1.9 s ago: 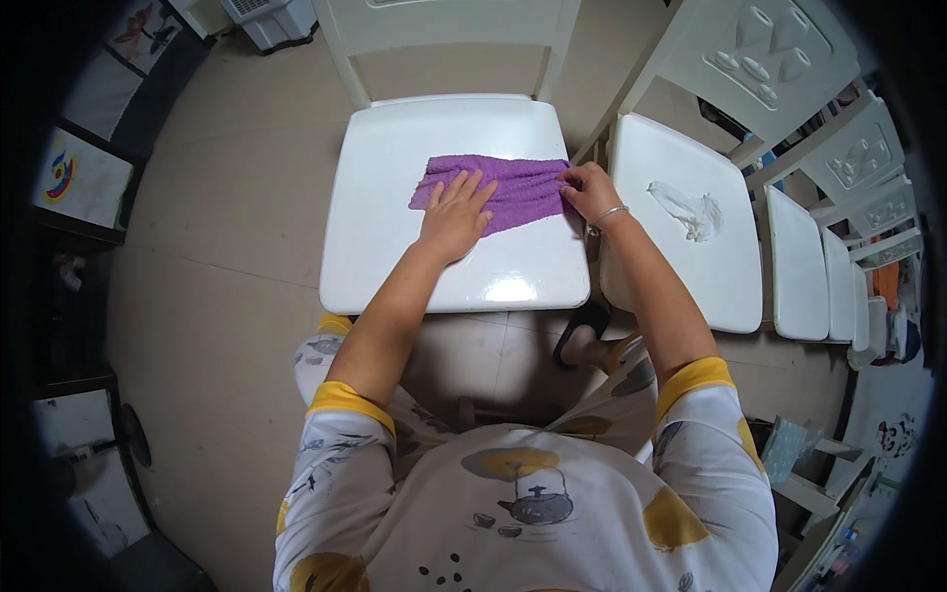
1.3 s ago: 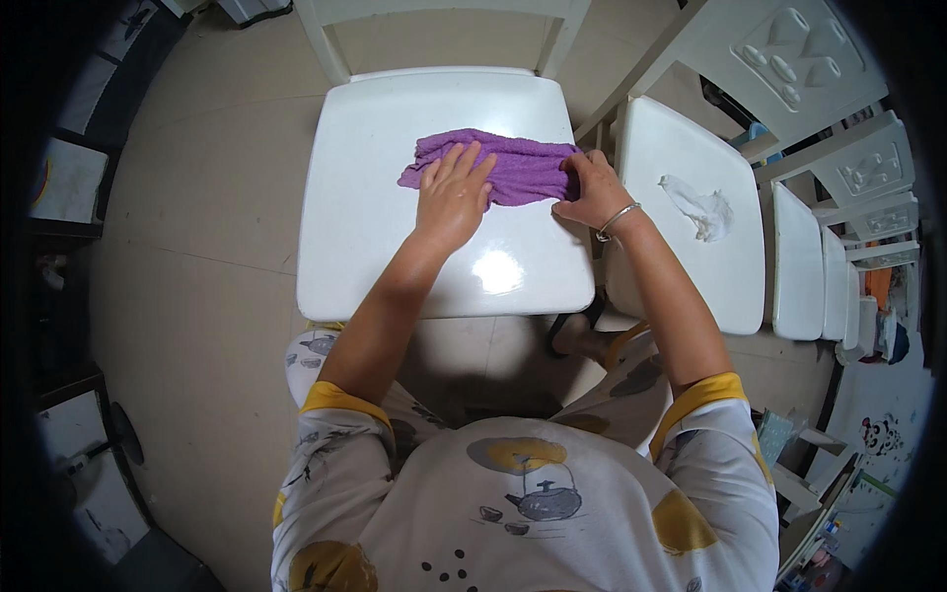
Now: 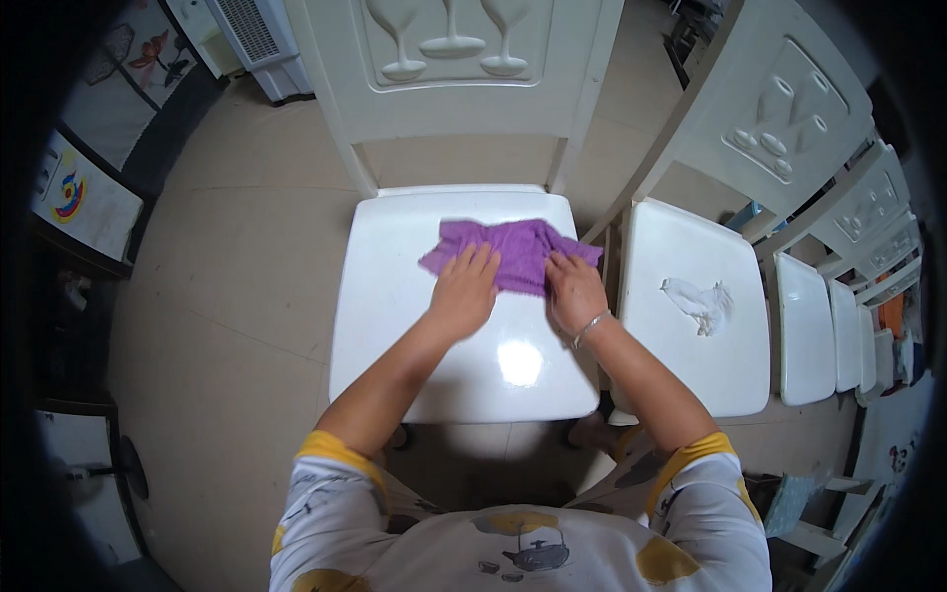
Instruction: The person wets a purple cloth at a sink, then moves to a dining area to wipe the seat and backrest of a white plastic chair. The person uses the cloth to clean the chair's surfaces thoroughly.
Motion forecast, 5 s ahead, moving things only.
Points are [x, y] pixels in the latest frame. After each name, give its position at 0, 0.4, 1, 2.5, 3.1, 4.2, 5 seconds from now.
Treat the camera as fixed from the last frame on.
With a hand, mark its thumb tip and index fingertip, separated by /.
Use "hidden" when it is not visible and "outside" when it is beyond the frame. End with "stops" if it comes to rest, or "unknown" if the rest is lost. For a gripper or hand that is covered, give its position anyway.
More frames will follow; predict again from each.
purple cloth: [515, 252] [495, 197] [475, 199] [402, 295] [381, 263] [370, 352] [513, 359]
left hand: [491, 287]/[492, 252] [485, 214]/[480, 189] [455, 210]/[454, 191] [373, 321]/[374, 295] [368, 287]/[368, 261] [386, 380]/[363, 348] [535, 398]/[518, 363]
right hand: [554, 274]/[548, 251] [518, 213]/[522, 210] [499, 205]/[507, 195] [442, 311]/[427, 291] [395, 290]/[386, 257] [400, 381]/[380, 347] [558, 391]/[544, 361]

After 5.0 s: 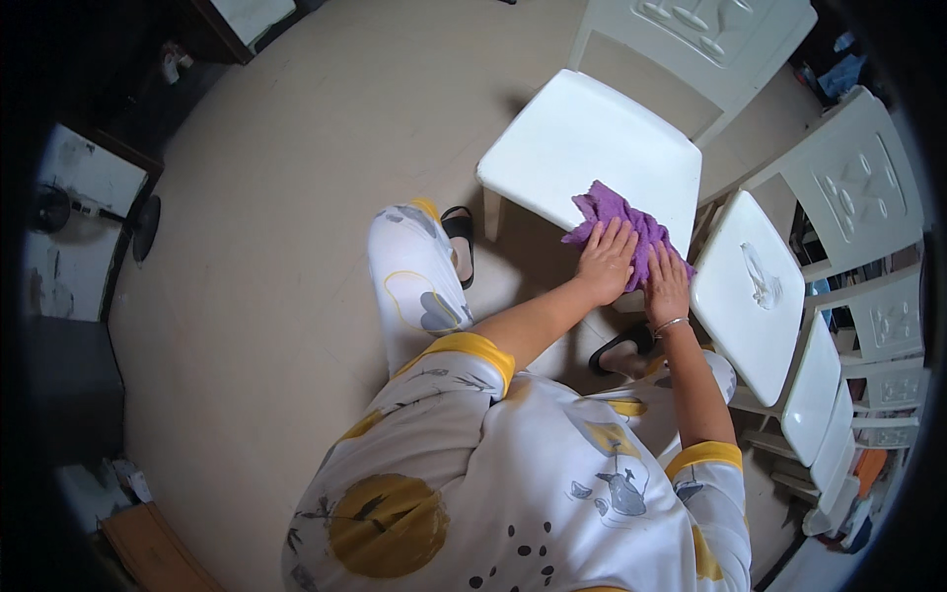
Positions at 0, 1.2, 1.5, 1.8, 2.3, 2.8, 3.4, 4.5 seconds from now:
purple cloth: [629, 229] [628, 127] [659, 151] [653, 166] [636, 167] [631, 192] [644, 203] [674, 155]
left hand: [631, 266]/[633, 231] [616, 128]/[615, 106] [655, 158]/[656, 134] [642, 182]/[646, 158] [529, 125]/[509, 127] [511, 135]/[497, 139] [636, 163]/[636, 137] [653, 146]/[654, 139]
right hand: [643, 278]/[649, 244] [642, 144]/[651, 129] [664, 174]/[684, 162] [660, 192]/[685, 180] [664, 193]/[684, 194] [659, 220]/[680, 220] [675, 234]/[689, 232] [699, 168]/[703, 165]

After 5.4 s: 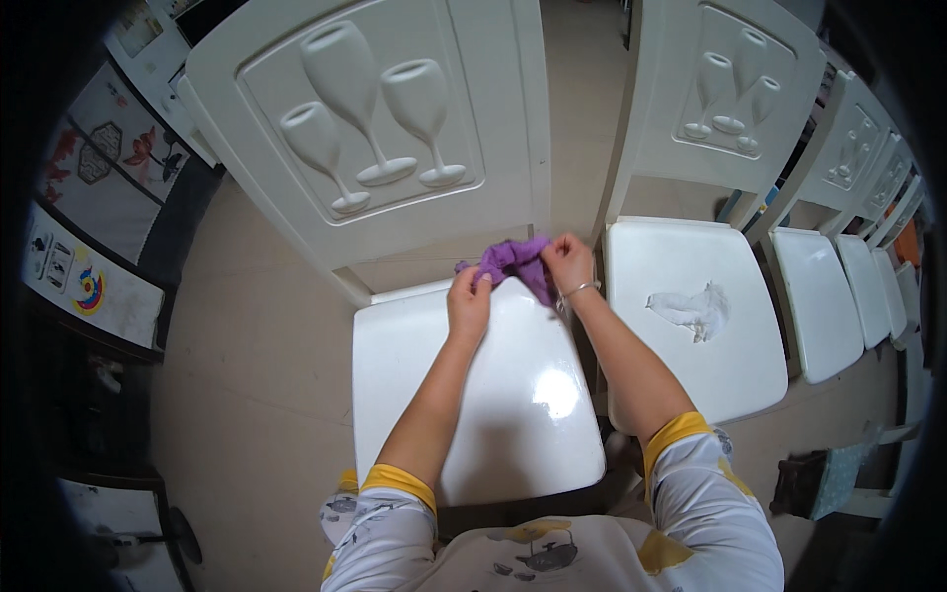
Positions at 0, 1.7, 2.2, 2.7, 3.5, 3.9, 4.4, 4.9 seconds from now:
left hand: [486, 277]/[485, 271] [527, 283]/[520, 258] [527, 285]/[520, 258] [527, 285]/[521, 258] [477, 258]/[481, 257] [494, 273]/[489, 260] [502, 275]/[494, 268] [502, 277]/[496, 272]
right hand: [544, 244]/[553, 251] [534, 233]/[547, 238] [534, 233]/[546, 239] [536, 233]/[547, 239] [560, 232]/[570, 228] [531, 255]/[551, 255] [532, 239]/[550, 244] [537, 241]/[554, 246]

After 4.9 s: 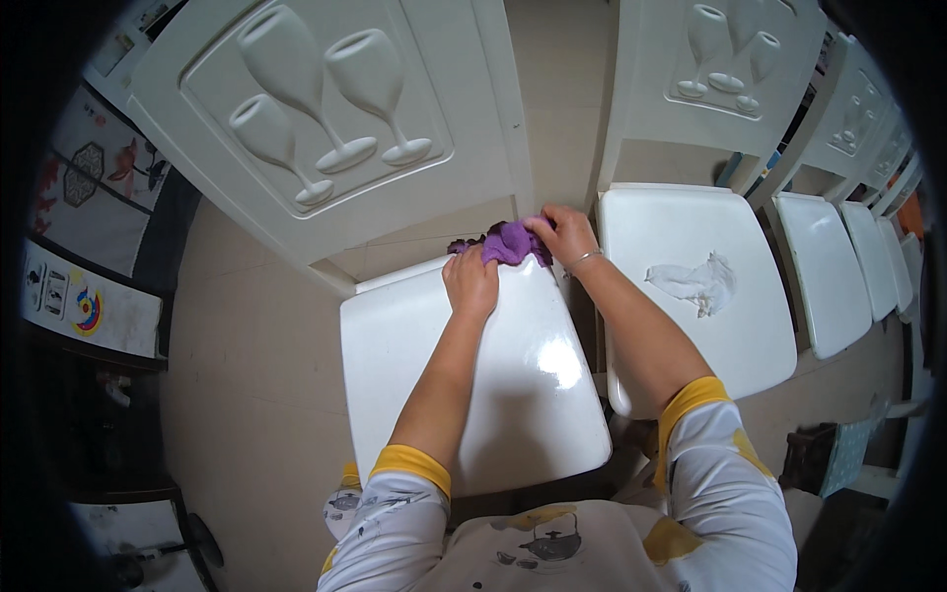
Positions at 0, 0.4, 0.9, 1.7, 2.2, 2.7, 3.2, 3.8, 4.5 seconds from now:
purple cloth: [509, 244] [512, 246] [449, 151] [461, 152] outside outside [198, 53] outside outside
left hand: [490, 256]/[484, 250] [492, 256]/[488, 253] [412, 185]/[400, 176] [393, 161]/[387, 140] outside outside [161, 79]/[155, 54] outside outside
right hand: [524, 216]/[543, 220] [542, 230]/[561, 239] [506, 124]/[504, 100] [535, 91]/[529, 70] outside outside [196, 25]/outside outside outside

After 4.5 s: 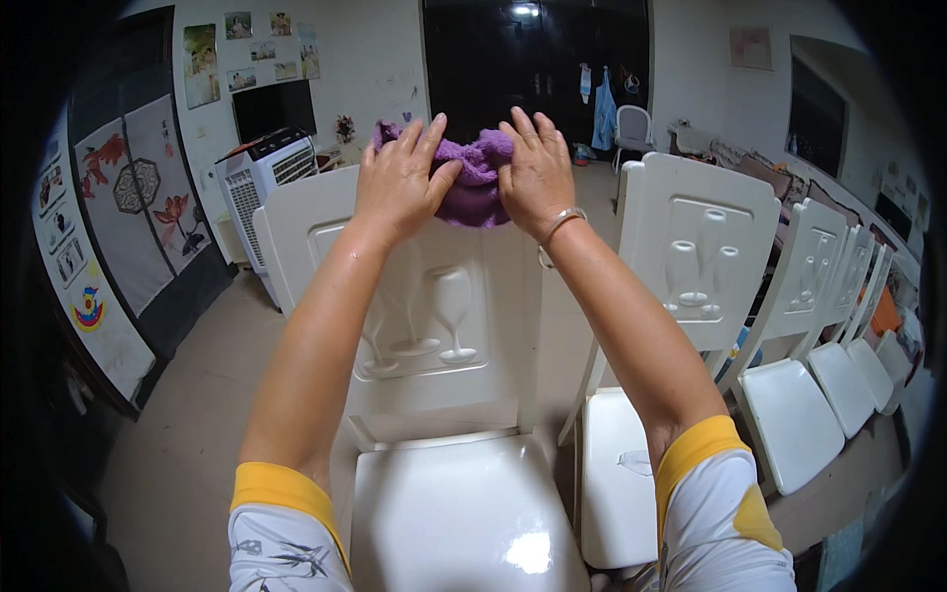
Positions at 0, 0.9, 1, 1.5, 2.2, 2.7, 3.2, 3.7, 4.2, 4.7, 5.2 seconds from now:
purple cloth: [471, 178] [472, 183] [475, 197] [488, 211] [306, 243] [303, 215] [361, 371] [314, 261] [417, 268] [396, 274] [323, 269]
left hand: [456, 175]/[443, 126] [477, 183]/[450, 145] [475, 188]/[452, 144] [466, 205]/[447, 145] [308, 274]/[270, 248] [291, 248]/[276, 219] [345, 390]/[337, 370] [296, 291]/[275, 258] [411, 311]/[397, 259] [384, 314]/[373, 262] [326, 303]/[306, 259]
right hand: [510, 177]/[510, 132] [509, 195]/[517, 144] [515, 224]/[522, 177] [493, 262]/[529, 209] [323, 224]/[299, 176] [311, 237]/[289, 200] [369, 394]/[344, 370] [333, 276]/[305, 246] [457, 272]/[432, 232] [423, 266]/[400, 236] [331, 264]/[316, 237]

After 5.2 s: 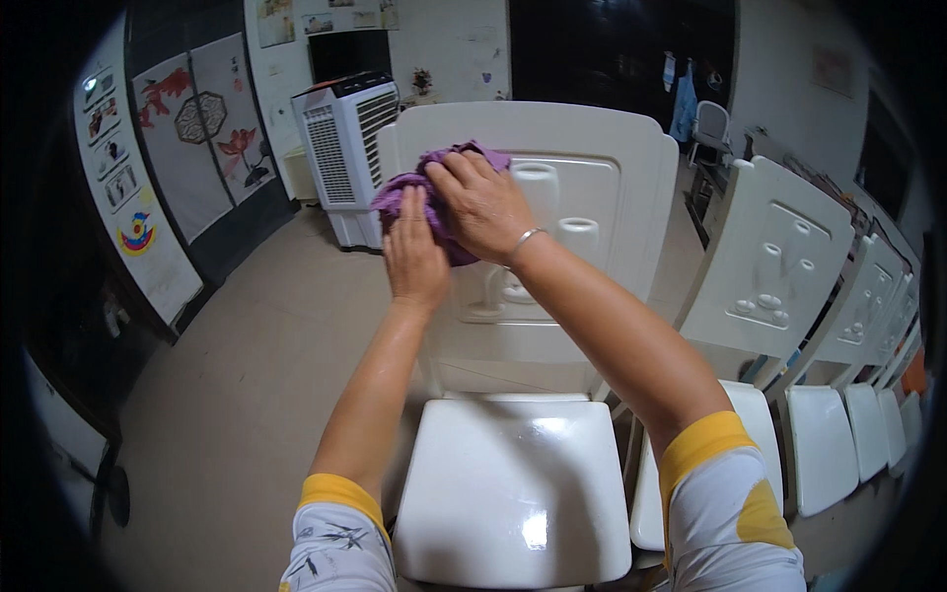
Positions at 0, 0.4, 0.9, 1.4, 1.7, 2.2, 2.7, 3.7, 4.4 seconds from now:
purple cloth: [438, 203] [547, 205] [583, 250] [577, 229] [573, 244] [532, 209] [522, 236] [523, 238] [518, 263]
left hand: [430, 240]/[418, 190] [527, 238]/[526, 182] [554, 276]/[568, 229] [553, 252]/[569, 204] [555, 259]/[566, 213] [510, 229]/[517, 181] [488, 256]/[491, 210] [500, 260]/[496, 213] [489, 270]/[490, 228]
right hand: [452, 198]/[439, 168] [579, 205]/[562, 166] [602, 256]/[596, 215] [598, 241]/[596, 194] [597, 261]/[600, 220] [548, 225]/[540, 180] [560, 217]/[547, 183] [559, 253]/[553, 215] [552, 259]/[541, 226]

